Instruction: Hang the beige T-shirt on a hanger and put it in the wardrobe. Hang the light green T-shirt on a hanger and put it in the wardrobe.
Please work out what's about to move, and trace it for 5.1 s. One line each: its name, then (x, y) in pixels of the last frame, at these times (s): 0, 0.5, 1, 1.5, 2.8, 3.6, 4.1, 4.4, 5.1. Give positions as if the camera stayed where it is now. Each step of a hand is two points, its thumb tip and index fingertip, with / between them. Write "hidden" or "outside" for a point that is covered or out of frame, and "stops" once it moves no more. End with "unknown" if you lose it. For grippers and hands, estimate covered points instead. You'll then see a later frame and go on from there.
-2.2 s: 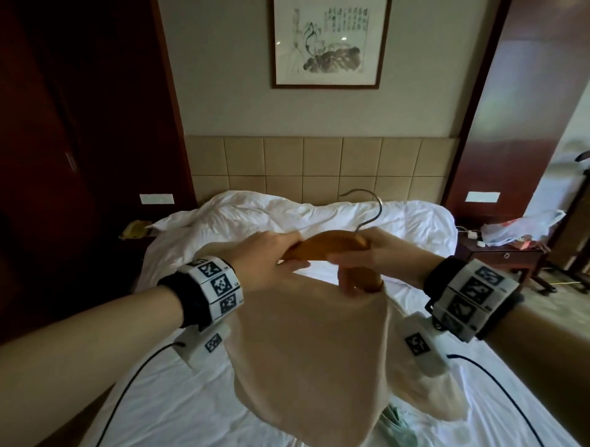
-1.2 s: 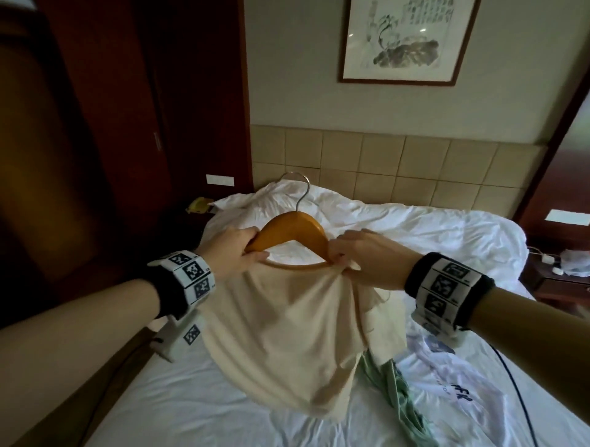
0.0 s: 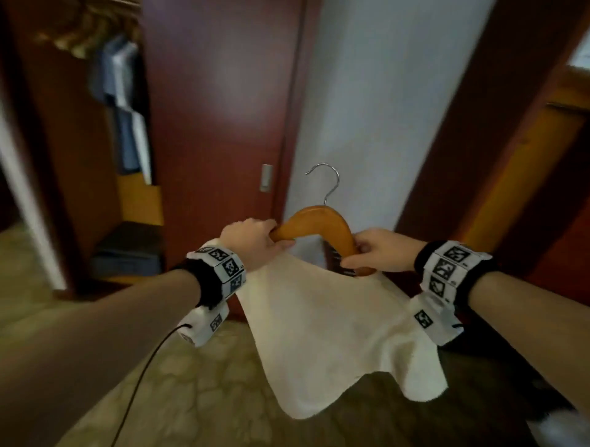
beige T-shirt: (323, 332) (138, 253) (66, 190) (45, 133) (97, 72) (64, 80) (64, 80) (64, 80) hidden
wooden hanger: (319, 221) (129, 148) (54, 110) (50, 63) (110, 19) (110, 22) (110, 22) (110, 22) hidden
wooden hanger: hidden (102, 24) (102, 24) (102, 24) (102, 24) (81, 7) (70, 12) (64, 49) (150, 190)
left hand: (295, 240)/(273, 241) (131, 180)/(135, 181) (56, 128)/(48, 111) (39, 71)/(46, 66) (91, 34)/(95, 32) (69, 14)/(72, 11) (44, 28)/(51, 30) (58, 58)/(61, 41) (142, 191)/(148, 181)
right hand: (341, 264)/(351, 266) (128, 174)/(140, 181) (45, 126)/(56, 135) (36, 70)/(42, 77) (95, 22)/(99, 25) (65, 12)/(71, 27) (55, 20)/(62, 33) (35, 54)/(45, 66) (137, 202)/(169, 202)

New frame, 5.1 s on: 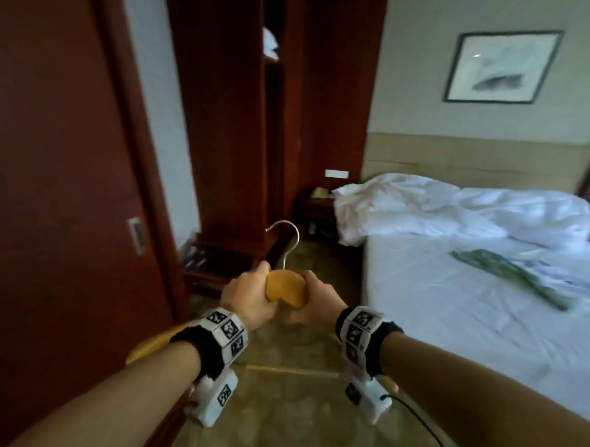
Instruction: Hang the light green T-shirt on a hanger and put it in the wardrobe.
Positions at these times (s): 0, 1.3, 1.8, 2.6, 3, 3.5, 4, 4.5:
wooden hanger: (285, 286) (559, 268) (577, 245) outside outside outside (581, 226) (583, 174)
light green T-shirt: (507, 270) (507, 270) (507, 270) (507, 270) (511, 272) (526, 268) (551, 260) (542, 229)
left hand: (278, 297)/(272, 282) (543, 282)/(543, 272) (552, 256)/(552, 254) (564, 294)/(569, 288) (553, 299)/(553, 301) (569, 293)/(571, 296) (575, 233)/(571, 239) (574, 182)/(571, 183)
right hand: (282, 315)/(296, 279) (556, 295)/(558, 291) (570, 254)/(573, 261) outside outside (584, 292)/(585, 289) (567, 233)/(565, 227) (576, 182)/(570, 178)

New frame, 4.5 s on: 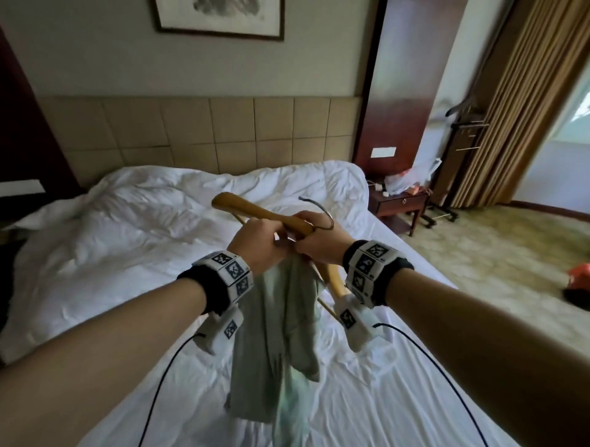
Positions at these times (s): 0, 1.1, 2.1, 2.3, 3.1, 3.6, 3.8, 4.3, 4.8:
wooden hanger: (302, 228) (347, 170) (278, 200) (296, 209) (317, 247) (272, 237) (235, 232) outside hidden
light green T-shirt: (277, 336) (261, 292) (238, 301) (246, 300) (274, 340) (268, 354) (259, 353) (114, 423) hidden
left hand: (292, 245)/(290, 245) (233, 237)/(213, 246) (199, 213)/(200, 223) (173, 231)/(153, 239) (176, 256)/(171, 255) (246, 269)/(231, 256) (205, 268)/(190, 259) outside unknown
right hand: (297, 243)/(287, 229) (340, 192)/(328, 171) (263, 220)/(259, 209) (285, 230)/(274, 214) (312, 272)/(309, 271) (273, 259)/(297, 262) (283, 265)/(293, 262) (82, 337)/(99, 320) unknown

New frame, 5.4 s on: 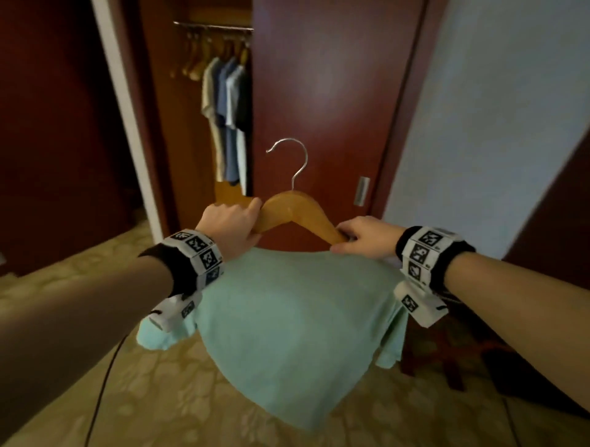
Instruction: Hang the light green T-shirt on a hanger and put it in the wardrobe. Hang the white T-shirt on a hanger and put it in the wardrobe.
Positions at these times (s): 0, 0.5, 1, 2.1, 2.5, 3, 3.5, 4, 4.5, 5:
wooden hanger: (292, 206) (198, 140) (160, 102) (203, 31) (206, 38) (206, 48) (198, 48) (198, 48) (198, 48) hidden
light green T-shirt: (295, 327) (214, 224) (174, 166) (190, 81) (196, 81) (199, 91) (177, 94) (177, 94) (177, 94) hidden
wooden hanger: (208, 50) (208, 50) (208, 50) (208, 50) (208, 50) (200, 46) (188, 37) (185, 60) (204, 105) (269, 192)
left hand: (265, 229)/(257, 205) (181, 155)/(178, 139) (161, 116)/(160, 111) (201, 50)/(203, 42) (206, 67)/(207, 59) (199, 62)/(199, 51) (186, 61)/(180, 49) (172, 72)/(173, 68) (199, 112)/(199, 106) (267, 202)/(274, 192)
right hand: (327, 249)/(332, 245) (217, 174)/(234, 174) (161, 121)/(167, 125) (198, 41)/(201, 44) (204, 49)/(207, 52) (204, 56)/(215, 56) (180, 48)/(186, 54) (185, 86)/(182, 78) (191, 123)/(195, 120) (265, 209)/(269, 213)

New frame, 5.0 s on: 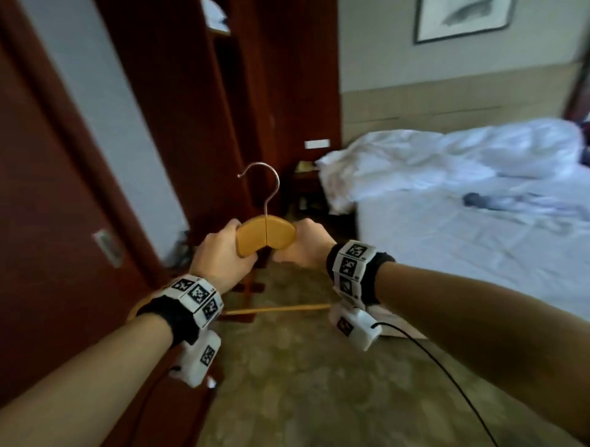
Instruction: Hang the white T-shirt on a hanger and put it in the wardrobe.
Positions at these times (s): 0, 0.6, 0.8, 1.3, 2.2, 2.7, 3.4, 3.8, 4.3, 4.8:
wooden hanger: (265, 232) (467, 168) (514, 162) (563, 140) (579, 172) (566, 200) (559, 197) (559, 208) (553, 210) (550, 210)
white T-shirt: hidden (537, 215) (537, 215) (537, 215) (537, 215) (548, 220) (519, 227) (509, 227) (510, 230) (516, 219)
left hand: (255, 254)/(249, 239) (447, 192)/(447, 179) (491, 184)/(492, 173) (539, 161)/(544, 153) (535, 198)/(537, 193) (523, 221)/(523, 220) (516, 238)/(506, 241) (519, 241)/(513, 241) (507, 243)/(500, 244) (505, 230)/(504, 233)
right hand: (270, 257)/(279, 251) (472, 198)/(483, 190) (515, 191)/(526, 184) (563, 168)/(568, 165) (578, 181)/(573, 189) (561, 209)/(557, 212) (552, 204)/(551, 209) (553, 215)/(551, 223) (545, 217)/(543, 222) (541, 218)/(540, 225)

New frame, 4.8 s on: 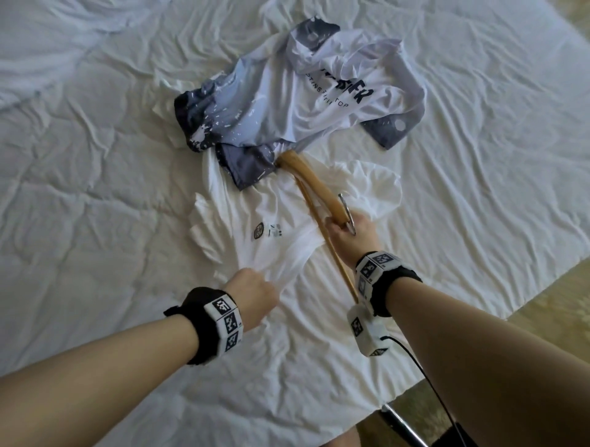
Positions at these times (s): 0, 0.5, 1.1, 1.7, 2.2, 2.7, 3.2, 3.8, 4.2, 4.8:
white T-shirt: (272, 226) (225, 212) hidden hidden hidden hidden hidden hidden hidden hidden
left hand: (255, 301)/(255, 304) (169, 204)/(99, 212) unknown

